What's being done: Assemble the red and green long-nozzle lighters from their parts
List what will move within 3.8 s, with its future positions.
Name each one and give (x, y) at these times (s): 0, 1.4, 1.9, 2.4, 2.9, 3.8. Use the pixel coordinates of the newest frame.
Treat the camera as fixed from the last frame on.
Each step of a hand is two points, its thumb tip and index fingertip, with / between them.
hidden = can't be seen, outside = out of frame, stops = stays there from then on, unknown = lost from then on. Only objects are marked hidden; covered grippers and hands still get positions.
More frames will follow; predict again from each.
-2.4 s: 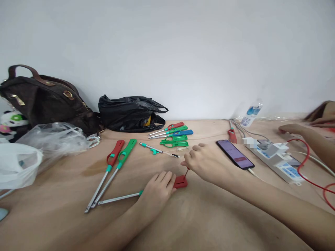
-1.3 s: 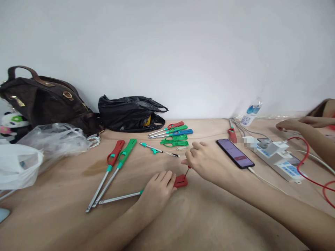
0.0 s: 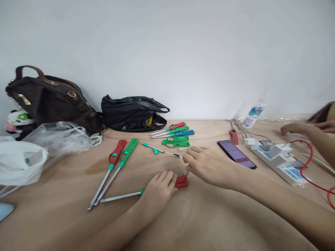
red long-nozzle lighter: (143, 192) (145, 195) (165, 193) (133, 164) (130, 158) (122, 173)
small red-handled screwdriver: (188, 172) (188, 175) (201, 147) (205, 151) (204, 157) hidden
left hand: (175, 184)/(176, 178) (175, 184)/(177, 179) (166, 188)/(175, 176) (135, 163)/(135, 154) (132, 157)/(131, 152) (149, 149)/(156, 150)
right hand: (188, 165)/(190, 165) (186, 166)/(190, 169) (204, 141)/(203, 149) (206, 142)/(207, 149) (208, 164)/(206, 163) (178, 143)/(175, 142)

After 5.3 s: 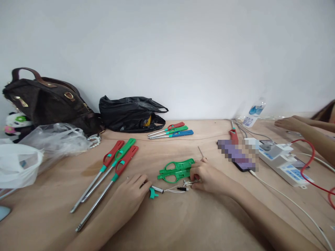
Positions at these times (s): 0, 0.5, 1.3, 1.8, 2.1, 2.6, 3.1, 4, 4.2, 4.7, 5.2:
green lighter casing half: (175, 174) (176, 173) (175, 173) (175, 180) stops
teal plastic collar piece: (153, 194) (156, 197) (153, 197) (153, 197) (153, 197) (153, 197) (157, 194) (156, 187) (155, 183) (152, 181) (151, 178)
clear plastic fuel tank: (191, 183) (191, 185) (189, 192) (193, 195) (193, 195) (193, 195) (188, 194) (193, 191) stops
left hand: (139, 188)/(150, 187) (145, 191)/(153, 192) (148, 189)/(148, 197) (148, 188)/(148, 196) (147, 189)/(148, 197) (148, 189)/(148, 198) (150, 188)/(151, 196) (147, 182)/(153, 185) (146, 180)/(149, 184) (140, 178)/(148, 182) (148, 188)/(150, 193)
right hand: (193, 186)/(194, 185) (193, 189)/(193, 186) (192, 197)/(193, 193) (191, 182)/(190, 186) (193, 186)/(192, 188) (190, 184)/(189, 187) (188, 191)/(189, 192) (193, 195)/(192, 193) stops

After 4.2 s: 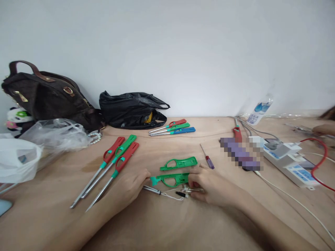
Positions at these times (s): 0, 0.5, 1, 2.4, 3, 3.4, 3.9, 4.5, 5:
metal nozzle tube with wires: (148, 188) (148, 188) (149, 189) (160, 192) (158, 193) (158, 192) (160, 190) (160, 190) (161, 193)
teal plastic collar piece: (154, 181) (151, 179) (150, 175) stops
left hand: (145, 177)/(148, 182) (140, 176)/(148, 180) (148, 186)/(149, 191) (155, 191)/(159, 196) (156, 192)/(158, 197) (157, 192)/(157, 197) (154, 190)/(159, 193) (154, 189)/(159, 193) (156, 193)/(160, 199)
right hand: (193, 193)/(193, 192) (194, 193)/(193, 192) (193, 193)/(193, 192) (175, 189)/(177, 198) (177, 191)/(178, 196) (176, 190)/(177, 196) (176, 192)/(176, 195) (176, 192)/(175, 194) (177, 189)/(179, 196)

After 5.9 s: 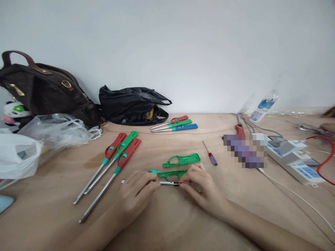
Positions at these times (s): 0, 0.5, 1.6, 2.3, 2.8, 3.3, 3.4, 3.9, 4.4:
metal nozzle tube with wires: (161, 183) (159, 179) (160, 180) (165, 183) (164, 182) (164, 183) (164, 183) (165, 185) (167, 186)
left hand: (153, 183)/(158, 188) (151, 178)/(157, 183) (155, 180)/(159, 183) (164, 183)/(166, 185) (162, 182)/(165, 185) (161, 184)/(164, 186) (162, 184)/(164, 188) (163, 186)/(166, 189) (167, 185)/(166, 190)
right hand: (182, 182)/(182, 188) (187, 179)/(185, 184) (185, 179)/(183, 186) (183, 179)/(183, 185) (181, 186)/(179, 178) (182, 182)/(185, 188) stops

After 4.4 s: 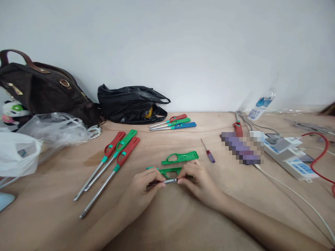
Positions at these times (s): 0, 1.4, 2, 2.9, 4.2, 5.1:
left hand: (164, 181)/(164, 186) (166, 184)/(166, 192) (164, 184)/(165, 192) (164, 186)/(164, 194) (162, 188)/(161, 199) (164, 184)/(163, 187)

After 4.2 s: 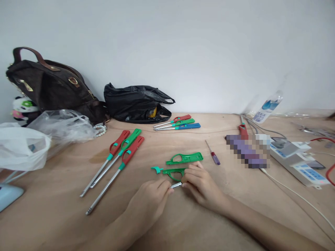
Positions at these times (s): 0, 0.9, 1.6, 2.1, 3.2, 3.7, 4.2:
metal nozzle tube with wires: (172, 186) (169, 183) (168, 180) (167, 179) (164, 166) (161, 166) (161, 166)
clear plastic fuel tank: hidden hidden (205, 194) (205, 194) (198, 167) (195, 169) (195, 169)
left hand: (168, 188)/(167, 198) (170, 183)/(168, 187) (167, 180)/(168, 182) (165, 178)/(166, 180) (158, 168)/(165, 168) (155, 166)/(160, 168) (156, 167)/(161, 168)
right hand: (183, 182)/(186, 191) (182, 182)/(184, 183) (204, 170)/(202, 174) (205, 187)/(208, 187) (199, 170)/(197, 170) (195, 171)/(190, 170) (195, 169)/(192, 170)

